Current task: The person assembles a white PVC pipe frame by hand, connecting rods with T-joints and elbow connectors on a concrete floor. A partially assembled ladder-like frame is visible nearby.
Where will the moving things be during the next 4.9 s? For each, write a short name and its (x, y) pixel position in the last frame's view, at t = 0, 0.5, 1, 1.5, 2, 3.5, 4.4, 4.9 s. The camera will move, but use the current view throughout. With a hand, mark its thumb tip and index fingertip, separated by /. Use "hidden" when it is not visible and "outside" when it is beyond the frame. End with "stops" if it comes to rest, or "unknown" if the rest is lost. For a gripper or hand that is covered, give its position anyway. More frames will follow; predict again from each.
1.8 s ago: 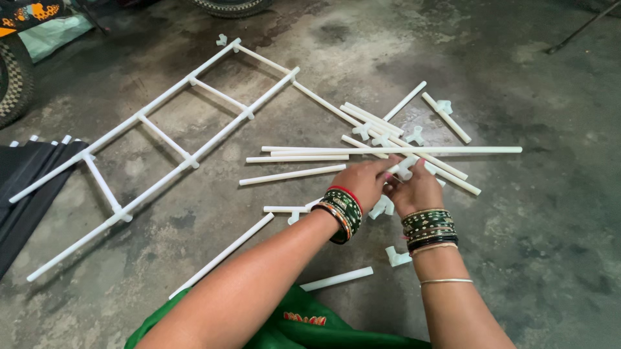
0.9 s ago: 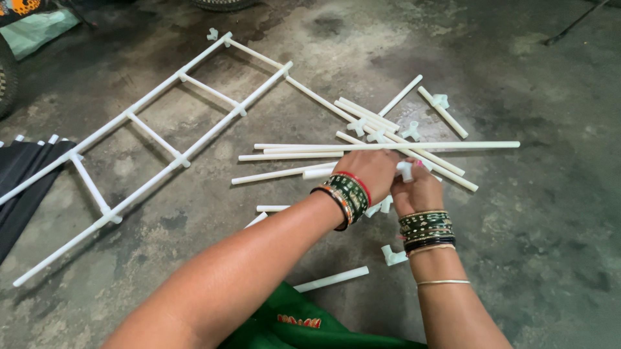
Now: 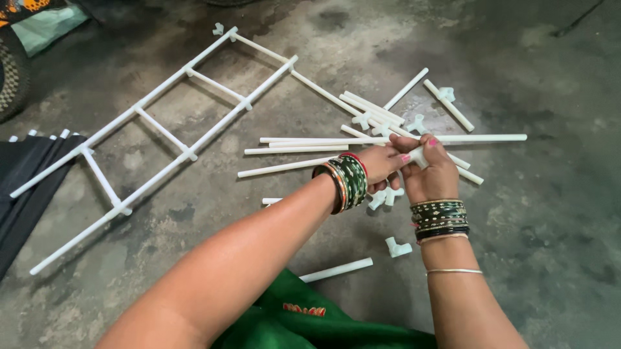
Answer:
short white PVC pipe: (400, 160) (391, 173) (393, 162) (406, 157) (423, 167) (415, 163) stops
white plastic pipe connector: (418, 157) (411, 172) (431, 154) (450, 140) (481, 174) (474, 167) stops
white plastic pipe connector: (376, 201) (376, 201) (376, 201) (376, 201) (376, 201) (359, 168) stops
left hand: (407, 157)/(407, 170) (386, 175)/(374, 182) (381, 168)/(371, 170) (383, 165)/(381, 172) (365, 202)/(371, 172) (353, 157)/(360, 156) (361, 156)/(367, 157) (355, 155)/(368, 156)
right hand: (433, 140)/(421, 143) (421, 157)/(416, 161) (447, 138)/(440, 138) (411, 148)/(401, 141) (440, 165)/(437, 157) (431, 157)/(428, 153) stops

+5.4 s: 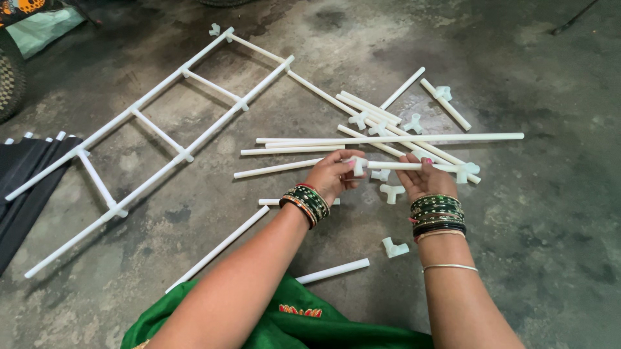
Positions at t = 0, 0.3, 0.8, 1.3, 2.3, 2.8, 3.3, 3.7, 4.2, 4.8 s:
short white PVC pipe: (412, 167) (412, 167) (412, 164) (419, 171) (428, 165) (424, 174) (423, 164) (427, 159) (433, 179) (440, 171)
white plastic pipe connector: (467, 172) (466, 172) (461, 174) (481, 173) (483, 158) (477, 174) (470, 159) (481, 154) (493, 174) (494, 163)
white plastic pipe connector: (358, 165) (355, 166) (361, 163) (371, 172) (376, 171) (382, 171) (376, 168) (377, 164) (391, 184) (392, 178)
left hand: (355, 160)/(361, 155) (354, 158)/(358, 156) (353, 153)/(366, 158) (380, 169)/(371, 166) (379, 163)/(386, 181) (390, 180)/(377, 160) (386, 174)/(375, 161) (375, 162)/(381, 166) (383, 191)/(394, 175) (386, 173)/(392, 183)
right hand: (426, 160)/(421, 155) (427, 161)/(420, 156) (426, 162)/(420, 155) (434, 167)/(439, 163) (443, 155)/(438, 157) (444, 168)/(443, 164) (439, 155)/(433, 149) (442, 152)/(435, 149) (456, 167)/(447, 166) (470, 153)/(448, 163)

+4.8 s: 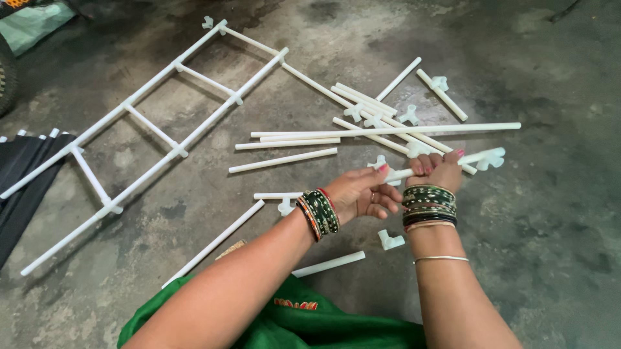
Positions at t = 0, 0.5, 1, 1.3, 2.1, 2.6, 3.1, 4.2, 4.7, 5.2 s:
short white PVC pipe: (437, 167) (446, 182) (444, 189) (427, 154) (435, 187) (436, 190) (402, 167) (407, 174) (453, 145) (445, 151)
white plastic pipe connector: (491, 158) (504, 180) (497, 193) (491, 141) (499, 188) (495, 193) (453, 148) (457, 167) (504, 121) (477, 136)
white plastic pipe connector: (386, 175) (392, 185) (396, 189) (371, 168) (380, 192) (379, 194) (345, 187) (355, 177) (401, 173) (403, 179)
left hand: (381, 170)/(387, 181) (394, 200)/(391, 184) (395, 205)/(395, 180) (371, 175)/(375, 162) (385, 199)/(390, 182) (371, 203)/(385, 180) (353, 182)/(360, 190) (368, 180)/(359, 174) (354, 184)/(346, 166) (311, 196)/(314, 187)
right hand: (466, 148)/(444, 158) (466, 169)/(449, 168) (452, 175)/(435, 178) (470, 142)/(442, 136) (458, 169)/(443, 175) (450, 175)/(434, 175) (483, 141)/(463, 135) (470, 168)/(442, 158) (415, 158)/(410, 154) (427, 150)/(417, 159)

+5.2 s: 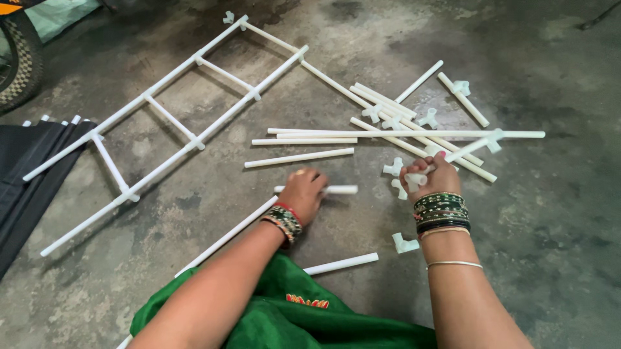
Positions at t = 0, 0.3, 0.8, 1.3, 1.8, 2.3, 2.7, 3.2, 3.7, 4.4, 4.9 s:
short white PVC pipe: (460, 153) (466, 168) (487, 160) (494, 146) (485, 156) (511, 127) (547, 121) (559, 162) (585, 154) (576, 174) (572, 198)
white plastic pipe connector: (494, 140) (498, 169) (531, 155) (542, 133) (523, 146) (566, 99) (611, 85) (618, 151) (620, 161) outside (618, 204)
white plastic pipe connector: (415, 180) (421, 172) (435, 172) (444, 168) (437, 177) (458, 162) (476, 164) (502, 166) (530, 168) (517, 181) (519, 200)
short white PVC pipe: (316, 190) (371, 177) (383, 181) (413, 170) (379, 191) (414, 182) (428, 193) (433, 187) (452, 175) (448, 179) (455, 193)
white plastic pipe connector: (400, 188) (400, 188) (400, 188) (400, 188) (400, 188) (400, 188) (390, 201) (363, 180) (385, 176) (394, 184) (404, 196)
left hand: (322, 193)/(325, 184) (366, 188)/(391, 168) (393, 184)/(413, 165) (409, 175)/(422, 171) (405, 188)/(408, 183) (403, 163)/(412, 159) (387, 201)/(396, 195) (376, 192)/(373, 180) (392, 183)/(393, 170) (397, 194)/(407, 178) (396, 206)/(414, 185)
right hand: (441, 152)/(430, 160) (444, 159)/(437, 160) (458, 152)/(452, 155) (475, 145)/(460, 154) (454, 157)/(453, 158) (473, 143)/(464, 148) (494, 147)/(489, 151) (514, 167)/(498, 171) (511, 157)/(483, 166) (498, 166)/(477, 173) (500, 179)/(475, 180)

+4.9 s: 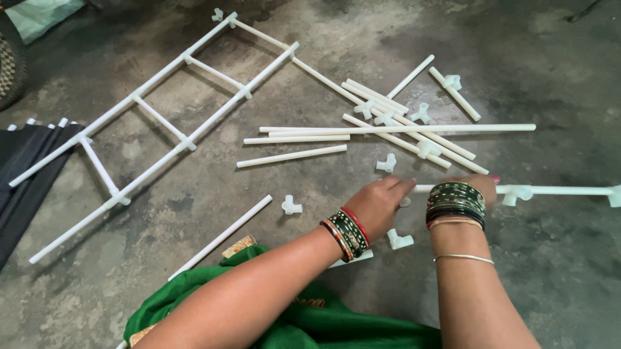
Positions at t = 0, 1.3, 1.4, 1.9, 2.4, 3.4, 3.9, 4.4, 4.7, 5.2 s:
short white PVC pipe: (569, 191) (548, 163) (541, 130) (569, 170) (561, 151) (608, 140) (606, 138) (616, 148) stops
white plastic pipe connector: (614, 196) (592, 158) (592, 115) (614, 160) (611, 135) hidden hidden hidden hidden hidden
white plastic pipe connector: (516, 194) (500, 172) (494, 146) (511, 175) (501, 159) (538, 151) (541, 147) (561, 150) (565, 147) (567, 149)
short white PVC pipe: (454, 189) (444, 176) (439, 160) (445, 181) (444, 170) (473, 168) (475, 166) (490, 166) (492, 162) (495, 161)
white plastic pipe connector: (406, 196) (397, 183) (390, 173) (389, 188) (399, 185) (414, 182) (416, 180) (426, 176) stops
medium white PVC pipe: (396, 141) (396, 141) (396, 141) (396, 141) (396, 141) (393, 132) (382, 146) (369, 150) stops
long white PVC pipe: (389, 115) (389, 115) (389, 115) (389, 115) (389, 115) (389, 115) (389, 115) (382, 105) (375, 115) (354, 128)
long white PVC pipe: (401, 129) (401, 129) (401, 129) (401, 129) (401, 129) (401, 129) (401, 129) (401, 129) (401, 129) (378, 137)
left hand: (394, 203)/(412, 182) (404, 182)/(396, 175) (397, 172)/(392, 172) (403, 186)/(397, 191) (397, 175)/(393, 184) (403, 156)/(414, 142) (378, 168)/(390, 159) (422, 159)/(431, 148) (412, 161)/(420, 157) (373, 167)/(385, 162)
right hand: (497, 174)/(472, 175) (477, 163)/(454, 163) (472, 152)/(447, 154) (513, 169)/(476, 173) (494, 162)/(465, 160) (469, 159)/(469, 155) (468, 160)/(473, 156) (482, 157)/(489, 154) (484, 153)/(492, 150) (489, 152)/(491, 148)

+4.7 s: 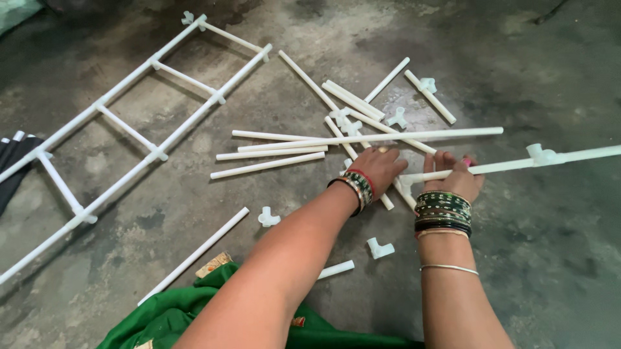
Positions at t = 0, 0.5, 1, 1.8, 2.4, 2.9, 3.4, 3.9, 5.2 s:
short white PVC pipe: (590, 154) (592, 157) (497, 100) (536, 122) (541, 174) (553, 163) (550, 154) (560, 136) (604, 93)
white plastic pipe connector: hidden hidden (542, 61) (568, 125) (586, 169) (589, 155) (585, 143) (594, 120) hidden
white plastic pipe connector: (542, 155) (545, 157) (448, 133) (485, 137) (495, 169) (506, 164) (507, 159) (514, 148) (560, 106)
short white PVC pipe: (472, 171) (475, 170) (404, 168) (428, 163) (440, 173) (455, 173) (461, 171) (463, 163) (494, 133)
white plastic pipe connector: (408, 182) (407, 183) (359, 205) (374, 186) (386, 177) (404, 181) (407, 185) (406, 182) (432, 157)
short white PVC pipe: (334, 270) (334, 270) (334, 270) (326, 187) (353, 186) (368, 193) (346, 192) (370, 188) (386, 174)
long white PVC pipe: (349, 131) (326, 147) stops
long white PVC pipe: (370, 139) (353, 154) (352, 163) stops
left hand: (392, 172)/(400, 167) (352, 181)/(364, 175) (269, 208)/(258, 189) (319, 194)/(318, 185) (352, 187)/(371, 168) (369, 193)/(387, 177) (367, 197)/(395, 178) (377, 186)/(392, 176) (381, 165)/(377, 166)
right hand: (464, 162)/(472, 159) (468, 161)/(470, 157) (391, 163)/(396, 160) (423, 157)/(422, 151) (442, 166)/(434, 157) (454, 162)/(436, 162) (455, 158)/(436, 171) (457, 150)/(440, 163) (432, 146)/(440, 142)

